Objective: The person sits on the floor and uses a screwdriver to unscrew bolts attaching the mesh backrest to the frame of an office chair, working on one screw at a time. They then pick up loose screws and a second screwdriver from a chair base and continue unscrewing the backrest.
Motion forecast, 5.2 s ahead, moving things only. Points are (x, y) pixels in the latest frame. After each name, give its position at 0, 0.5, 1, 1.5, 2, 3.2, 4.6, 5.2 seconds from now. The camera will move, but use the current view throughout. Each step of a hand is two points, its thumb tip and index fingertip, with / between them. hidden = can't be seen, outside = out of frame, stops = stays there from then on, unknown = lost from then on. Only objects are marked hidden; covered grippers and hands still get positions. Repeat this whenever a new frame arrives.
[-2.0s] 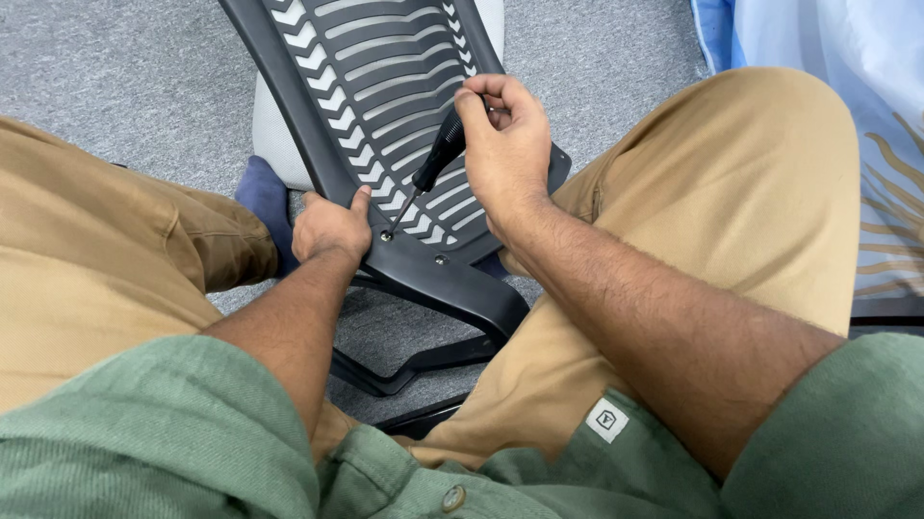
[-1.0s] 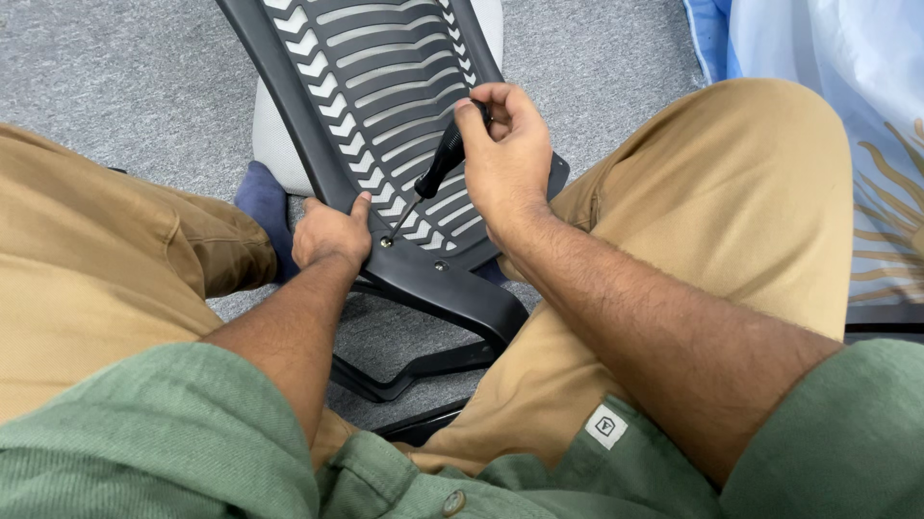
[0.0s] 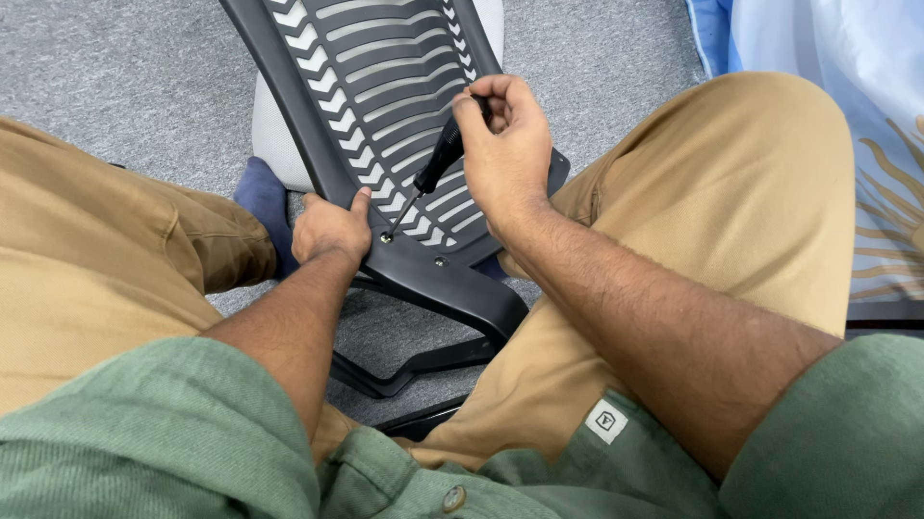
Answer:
black-handled screwdriver: (432, 170) (429, 171) (429, 171) (429, 172) (429, 174) (439, 181) (461, 211) (456, 206)
left hand: (367, 195)/(320, 211) (368, 194)/(321, 211) (368, 196)/(321, 211) (369, 197)/(321, 213) (371, 197)/(328, 214) (388, 223)/(371, 224) (385, 230)/(365, 228) (392, 240)/(357, 226)
right hand: (461, 105)/(471, 93) (457, 99)/(468, 92) (463, 106)/(465, 86) (461, 108)/(464, 89) (462, 109)/(465, 90) (471, 135)/(469, 118) (478, 192)/(495, 195) (465, 164)/(477, 165)

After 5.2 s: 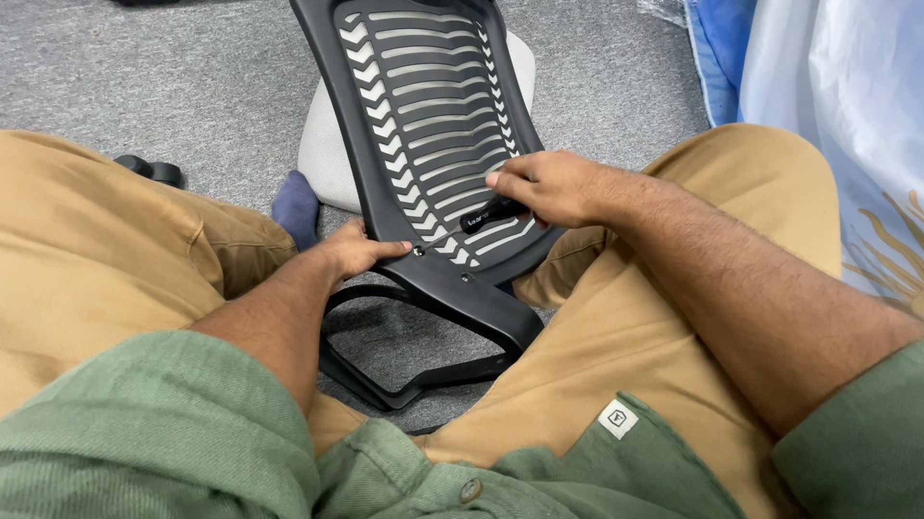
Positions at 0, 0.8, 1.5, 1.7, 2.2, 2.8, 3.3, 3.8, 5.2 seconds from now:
black-handled screwdriver: (481, 219) (468, 208) (471, 210) (462, 209) (472, 212) (470, 207) (471, 205) (467, 206) (465, 200)
right hand: (494, 180)/(503, 183) (487, 208)/(473, 181) (492, 202)/(470, 162) (471, 199)/(465, 165) (483, 185)/(497, 182) (490, 192)/(488, 172) (485, 181)/(476, 148) (476, 170)/(467, 152) (476, 175)/(474, 133)

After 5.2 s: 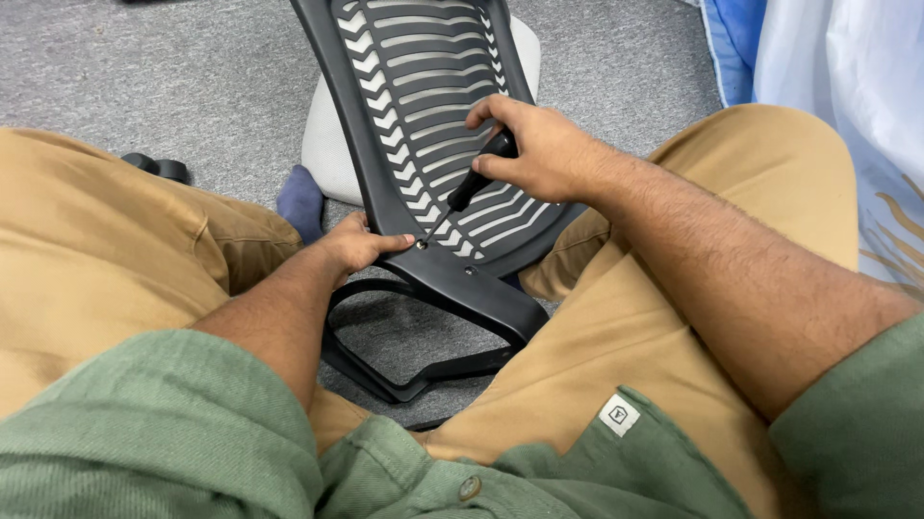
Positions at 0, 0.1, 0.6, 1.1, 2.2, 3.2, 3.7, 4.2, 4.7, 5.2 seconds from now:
black-handled screwdriver: (465, 192) (461, 193) (465, 189) (453, 182) (443, 171) stops
right hand: (476, 167)/(473, 124) (473, 170)/(471, 127) (475, 142)/(494, 143) (463, 165)/(463, 132) (448, 131)/(439, 98) (468, 123)/(473, 104) (461, 129)/(470, 107) (463, 123)/(474, 110) (469, 121)/(464, 104) (453, 127)/(469, 110)

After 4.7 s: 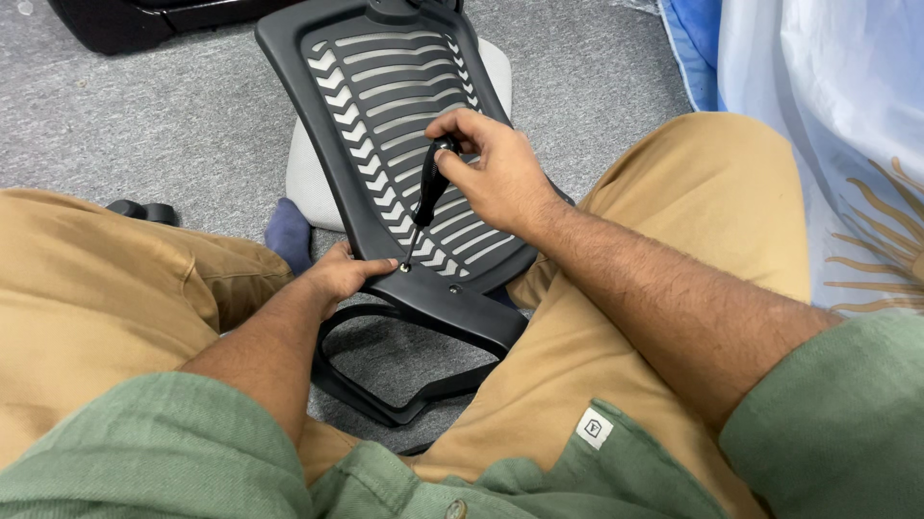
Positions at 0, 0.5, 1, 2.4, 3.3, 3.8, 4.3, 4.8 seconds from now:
right hand: (438, 154)/(432, 137) (422, 160)/(437, 143) (421, 158)/(434, 145) (434, 150)/(439, 139) (419, 158)/(434, 143) (432, 154)/(435, 136) stops

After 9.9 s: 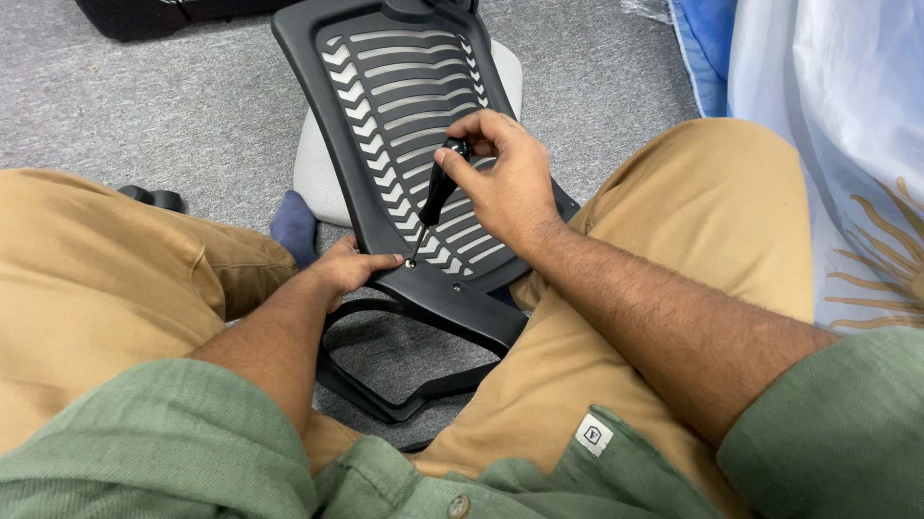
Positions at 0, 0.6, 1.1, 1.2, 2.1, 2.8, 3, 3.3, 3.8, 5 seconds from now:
right hand: (439, 154)/(453, 140) (446, 154)/(452, 128) (444, 153)/(447, 130) (447, 154)/(449, 125) (438, 153)/(455, 139) (450, 141)/(452, 131) (443, 149)/(458, 149) (451, 144)/(457, 127) (458, 144)/(464, 127) (449, 152)/(464, 140)

